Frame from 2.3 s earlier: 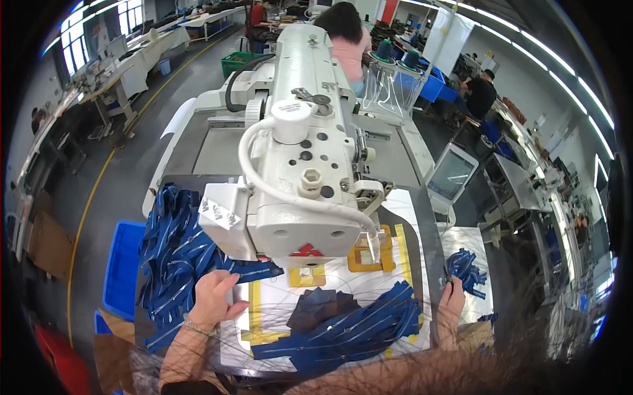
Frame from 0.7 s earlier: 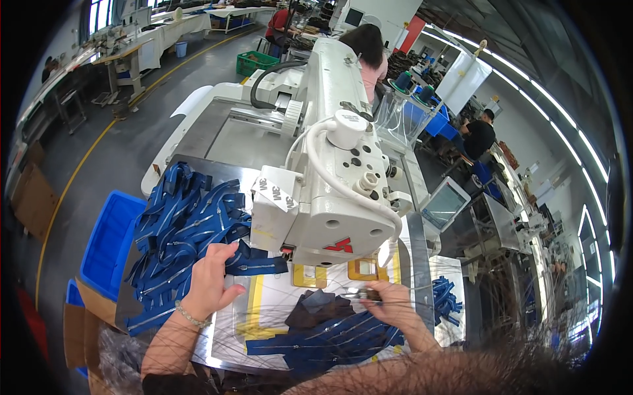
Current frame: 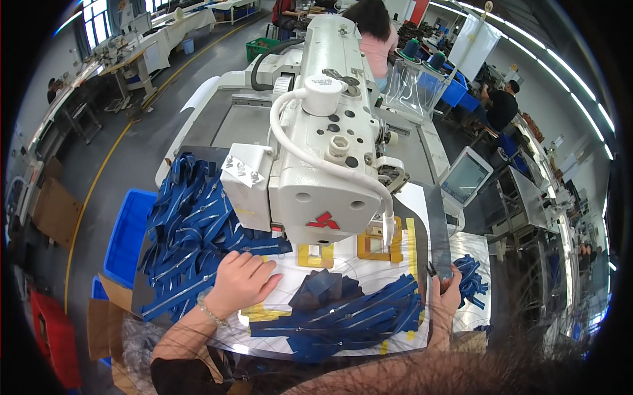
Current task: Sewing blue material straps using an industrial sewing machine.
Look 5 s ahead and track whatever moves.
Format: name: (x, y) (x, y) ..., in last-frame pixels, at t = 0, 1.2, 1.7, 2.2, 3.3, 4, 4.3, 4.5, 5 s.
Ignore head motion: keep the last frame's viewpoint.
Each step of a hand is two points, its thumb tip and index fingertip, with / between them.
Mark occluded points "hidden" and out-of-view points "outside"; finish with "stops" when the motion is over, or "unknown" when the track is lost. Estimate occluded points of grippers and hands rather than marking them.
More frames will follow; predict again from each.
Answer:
left hand: (277, 276)/(270, 267) (293, 255)/(301, 244) (295, 256)/(303, 248) (282, 262)/(292, 250) (156, 253)/(149, 233) unknown
right hand: (438, 280)/(453, 267) (438, 285)/(453, 270) (439, 285)/(456, 270) (438, 285)/(453, 271) (446, 198)/(450, 201) (448, 188)/(452, 195) (452, 189)/(455, 195) (457, 188)/(460, 194) (428, 247)/(430, 240)

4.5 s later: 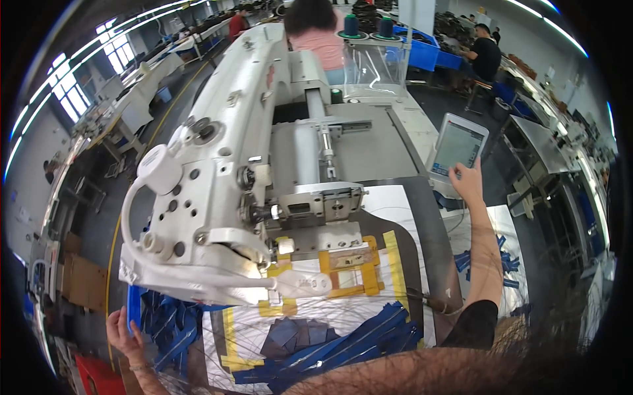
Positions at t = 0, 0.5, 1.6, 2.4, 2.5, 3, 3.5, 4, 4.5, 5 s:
white tissue: hidden hidden hidden hidden hidden (179, 386) (153, 379) (177, 383) (173, 382) outside
left hand: (130, 322)/(121, 308) (221, 329)/(216, 318) (206, 353)/(209, 324) outside/(153, 394) outside (182, 388)/(180, 390) (157, 383)/(162, 385) (183, 384)/(167, 379) (175, 387)/(166, 383) outside
right hand: (451, 168)/(456, 173) (414, 263)/(418, 252) (379, 337)/(373, 305) (399, 314)/(393, 304) (398, 310)/(392, 301) (302, 322)/(305, 300) (219, 392)/(210, 379) (180, 380)/(178, 376) (179, 387)/(178, 383) (188, 391)/(194, 391)

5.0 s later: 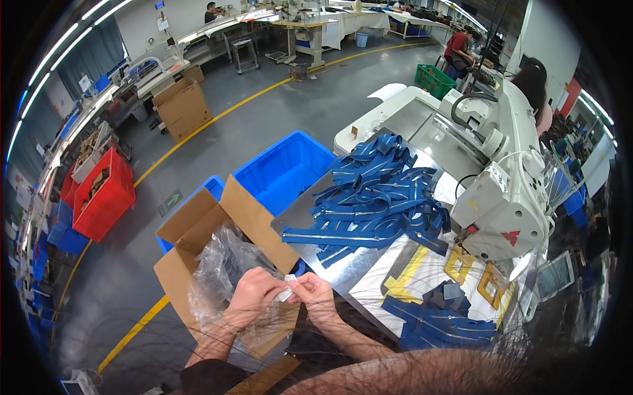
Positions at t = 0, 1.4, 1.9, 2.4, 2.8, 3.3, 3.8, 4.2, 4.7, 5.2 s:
white tissue: (287, 289) (280, 286) (235, 253) (206, 228) hidden hidden hidden hidden hidden hidden
left hand: (283, 293)/(282, 287) (283, 292)/(289, 281) (293, 278)/(294, 271) (199, 237)/(195, 239) (177, 240)/(173, 236) (206, 189)/(197, 175) (440, 302)/(453, 288) (442, 282)/(449, 274) (436, 293)/(453, 284) (434, 302)/(454, 290)
right hand: (293, 280)/(292, 284) (288, 286)/(289, 286) (291, 276)/(291, 275) (344, 304)/(342, 298) (444, 313)/(427, 298) (476, 335)/(474, 321) (445, 302)/(460, 289) (450, 294)/(458, 291) (447, 304)/(453, 300) (451, 293)/(450, 292)

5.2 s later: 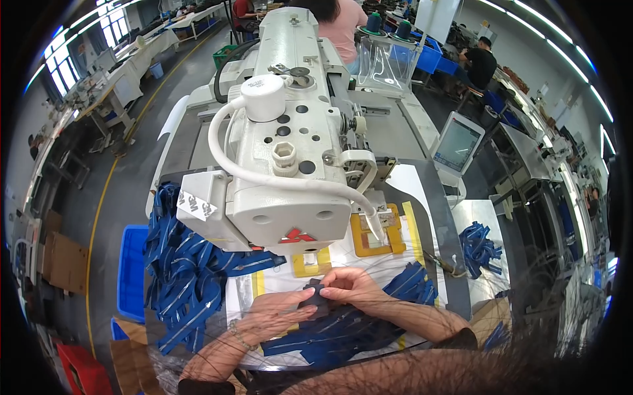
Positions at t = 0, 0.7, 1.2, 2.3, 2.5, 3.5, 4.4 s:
left hand: (309, 319)/(317, 296) (306, 307)/(299, 304) (307, 298)/(297, 277) (311, 300)/(300, 293) (311, 295)/(301, 289) (310, 293)/(300, 287) (307, 299)/(299, 292)
right hand: (323, 292)/(322, 290) (322, 305)/(324, 293) (319, 304)/(321, 294) (319, 294)/(315, 286) (320, 293)/(316, 286) (316, 293)/(315, 288) (310, 299)/(317, 301)

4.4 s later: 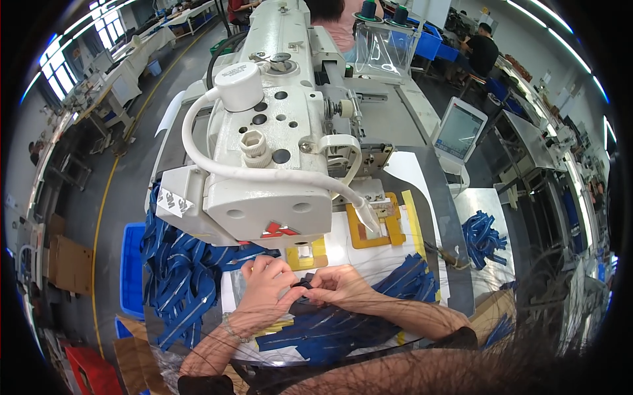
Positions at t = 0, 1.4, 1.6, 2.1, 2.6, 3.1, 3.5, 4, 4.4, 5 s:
white tissue: hidden hidden hidden hidden hidden (172, 358) (159, 364) (183, 366) (185, 351) (174, 350)
small dark navy fabric patch: (304, 282) (299, 286) (296, 266) stops
left hand: (303, 293)/(294, 286) (295, 296)/(280, 291) (258, 292)/(247, 284) (128, 324)/(125, 315) (163, 380)/(157, 377) (176, 362)/(173, 362) (161, 370)/(158, 367) (183, 367)/(179, 361) (185, 353)/(183, 352) (177, 350)/(176, 349)
right hand: (305, 293)/(313, 295) (303, 298)/(294, 275) (318, 272)/(306, 256) (369, 239)/(322, 257) (302, 339)/(289, 326) (216, 372)/(209, 366) (189, 361)/(185, 362) (187, 363)/(181, 359) (194, 340)/(194, 344) (193, 342)/(189, 344)

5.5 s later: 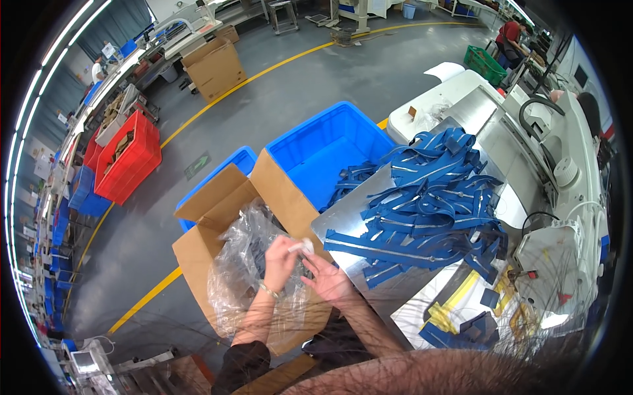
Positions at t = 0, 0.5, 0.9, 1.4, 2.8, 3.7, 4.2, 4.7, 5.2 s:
white tissue: (303, 247) (313, 259) (294, 245) (304, 249) (299, 247) (324, 260) (324, 269) (316, 269) (220, 220)
left hand: (296, 249)/(301, 244) (307, 256)/(312, 251) (292, 248)/(295, 240) (300, 249)/(303, 243) (295, 250)/(298, 240) (315, 265)/(324, 257) (315, 270)/(323, 264) (308, 269)/(311, 264) (219, 229)/(218, 224)
right hand: (323, 257)/(305, 250) (327, 257)/(307, 249) (330, 258)/(306, 252) (341, 259)/(314, 252) (348, 261)/(318, 251) (325, 268)/(322, 257) (327, 271)/(327, 264) (332, 268)/(332, 268) (355, 274)/(346, 271)

